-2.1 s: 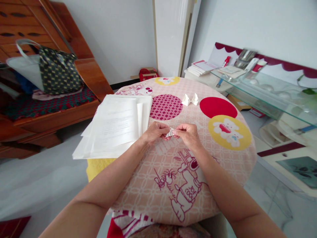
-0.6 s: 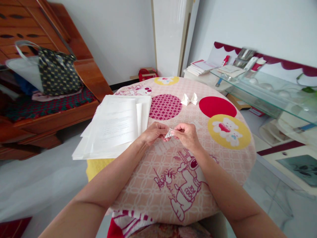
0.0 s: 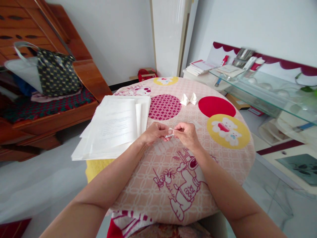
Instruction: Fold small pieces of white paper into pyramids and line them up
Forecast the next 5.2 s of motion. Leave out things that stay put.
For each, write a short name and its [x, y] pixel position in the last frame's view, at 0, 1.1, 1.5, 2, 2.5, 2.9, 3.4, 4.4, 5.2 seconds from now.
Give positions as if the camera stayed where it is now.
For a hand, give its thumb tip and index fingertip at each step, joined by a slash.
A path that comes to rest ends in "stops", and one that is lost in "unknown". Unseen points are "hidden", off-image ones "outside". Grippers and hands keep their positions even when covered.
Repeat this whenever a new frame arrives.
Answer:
small folded white paper pyramid: [170, 133] [169, 129] [169, 129] [169, 131] [171, 130] [173, 128] [175, 126] [172, 127] [172, 131]
left hand: [174, 132]/[171, 135] [170, 127]/[169, 130] [171, 126]/[169, 130] [172, 128]/[169, 133] [172, 134]/[171, 136] [174, 133]/[170, 135] [176, 130]/[170, 135] [172, 124]/[169, 129] [171, 134]/[171, 131]
right hand: [171, 131]/[175, 133] [173, 126]/[175, 131] [172, 127]/[174, 132] [171, 129]/[175, 135] [172, 130]/[177, 136] [175, 129]/[178, 133] [178, 127]/[180, 131] [173, 133]/[172, 128] [176, 133]/[171, 131]

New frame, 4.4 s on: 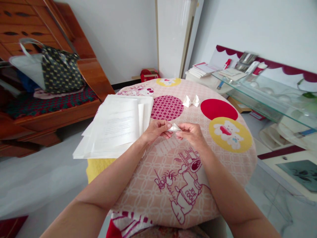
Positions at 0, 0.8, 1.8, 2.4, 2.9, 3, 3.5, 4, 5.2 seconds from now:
small folded white paper pyramid: [174, 128] [174, 132] [175, 137] [173, 137] [174, 130] [175, 130] [175, 128] [175, 128] [174, 130]
left hand: [174, 125]/[171, 130] [173, 136]/[173, 132] [171, 134]/[173, 135] [168, 133]/[169, 134] [170, 133]/[170, 130] [171, 133]/[170, 129] [172, 128]/[169, 127] [172, 128]/[168, 127] [170, 129]/[171, 126]
right hand: [176, 134]/[174, 130] [177, 134]/[172, 133] [178, 133]/[175, 136] [175, 135]/[174, 137] [177, 130]/[174, 133] [178, 130]/[175, 133] [176, 130]/[172, 134] [176, 130]/[171, 134] [177, 129]/[174, 131]

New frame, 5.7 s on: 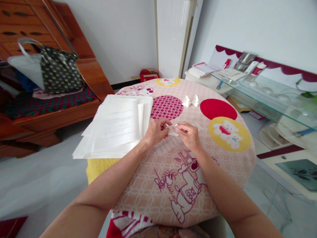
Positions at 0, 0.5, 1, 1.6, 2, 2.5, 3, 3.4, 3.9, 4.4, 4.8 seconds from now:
left hand: [168, 130]/[172, 127] [168, 130]/[173, 127] [168, 130]/[174, 128] [169, 132]/[173, 133] [168, 134]/[171, 136] [166, 132]/[170, 133] [168, 131]/[172, 132] [168, 129]/[172, 129] [170, 131]/[173, 132] stops
right hand: [176, 129]/[174, 131] [175, 131]/[174, 127] [174, 132]/[175, 129] [172, 133]/[173, 131] [176, 133]/[174, 132] [181, 131]/[178, 130] [180, 130]/[177, 131] [181, 126]/[179, 129] [179, 127]/[182, 135] [182, 128]/[187, 136] [182, 130]/[185, 137]

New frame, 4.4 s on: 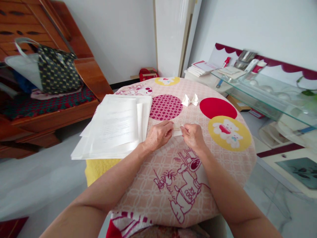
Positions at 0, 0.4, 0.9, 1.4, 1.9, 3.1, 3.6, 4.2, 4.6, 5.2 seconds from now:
small folded white paper pyramid: [177, 132] [177, 132] [173, 133] [175, 134] [174, 133] [171, 133] [197, 113] [203, 100] stops
left hand: [170, 131]/[172, 133] [169, 131]/[172, 133] [168, 125]/[171, 123] [171, 134]/[173, 130] [170, 137]/[172, 133] [164, 130]/[170, 127] [166, 130]/[168, 126] [166, 131]/[168, 129] stops
right hand: [181, 128]/[186, 136] [182, 129]/[185, 137] [188, 128]/[180, 126] [180, 136]/[176, 133] [179, 134]/[175, 135] [180, 134]/[178, 139] [201, 117]/[197, 118] [208, 104]/[205, 104] [210, 102]/[207, 103] [197, 109]/[194, 109]

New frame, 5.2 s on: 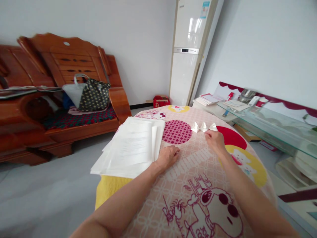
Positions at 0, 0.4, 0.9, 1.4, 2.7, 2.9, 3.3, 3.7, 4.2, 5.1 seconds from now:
white paper sheet with writing: [136, 141] [136, 141] [136, 141] [134, 141] [179, 147] [184, 150] [186, 154] [185, 155] [183, 155] [182, 155]
left hand: [177, 154]/[179, 153] [165, 144]/[168, 141] [148, 160]/[154, 146] [148, 158]/[151, 151] [183, 159]/[182, 158] [177, 158]/[170, 160] [178, 153]/[176, 154] [173, 152]/[171, 157] [169, 151]/[168, 137] [168, 151]/[165, 137]
right hand: [206, 135]/[203, 135] [187, 157]/[186, 161] [187, 155]/[187, 160] [187, 156]/[188, 161] [196, 158]/[193, 159] [202, 158]/[201, 160] [201, 161]/[200, 162] [201, 159]/[198, 158] [198, 156]/[195, 150] [197, 154]/[193, 153]

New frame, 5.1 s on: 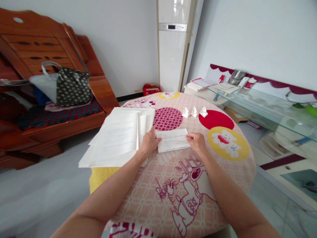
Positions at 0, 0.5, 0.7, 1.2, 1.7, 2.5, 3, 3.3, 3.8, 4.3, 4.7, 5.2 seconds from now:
left hand: [159, 138]/[155, 126] [159, 138]/[157, 126] [159, 138]/[157, 127] [159, 138]/[162, 131] [169, 145]/[174, 139] [173, 150]/[176, 141] [173, 150]/[177, 140] [173, 150]/[177, 140] [175, 150]/[176, 138] [165, 153]/[172, 140] [162, 148]/[171, 136] [165, 141]/[166, 131]
right hand: [188, 138]/[185, 138] [188, 138]/[185, 137] [188, 138]/[185, 137] [188, 138]/[185, 137] [188, 138]/[185, 139] [178, 147]/[176, 149] [186, 150]/[183, 151] [199, 147]/[196, 149] [179, 147]/[179, 148] [179, 148]/[178, 148] [180, 148]/[178, 148] [191, 136]/[190, 138]

